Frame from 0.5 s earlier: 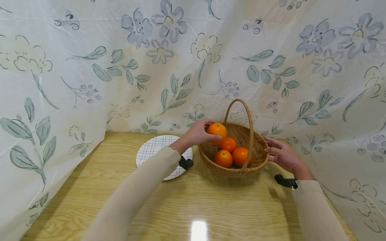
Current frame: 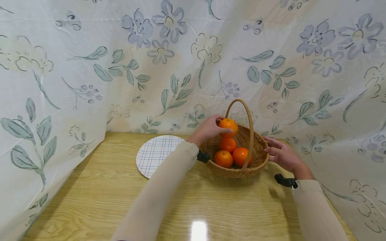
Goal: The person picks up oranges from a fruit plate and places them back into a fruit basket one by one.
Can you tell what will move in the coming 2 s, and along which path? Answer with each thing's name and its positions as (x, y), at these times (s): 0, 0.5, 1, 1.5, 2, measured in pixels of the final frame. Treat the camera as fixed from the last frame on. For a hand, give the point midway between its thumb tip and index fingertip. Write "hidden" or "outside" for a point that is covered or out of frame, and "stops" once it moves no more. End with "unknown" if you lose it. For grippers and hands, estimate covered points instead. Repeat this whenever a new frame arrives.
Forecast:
orange: (228, 128) (233, 130) (238, 134) (241, 136) (243, 140)
left hand: (230, 125) (235, 127) (241, 133) stops

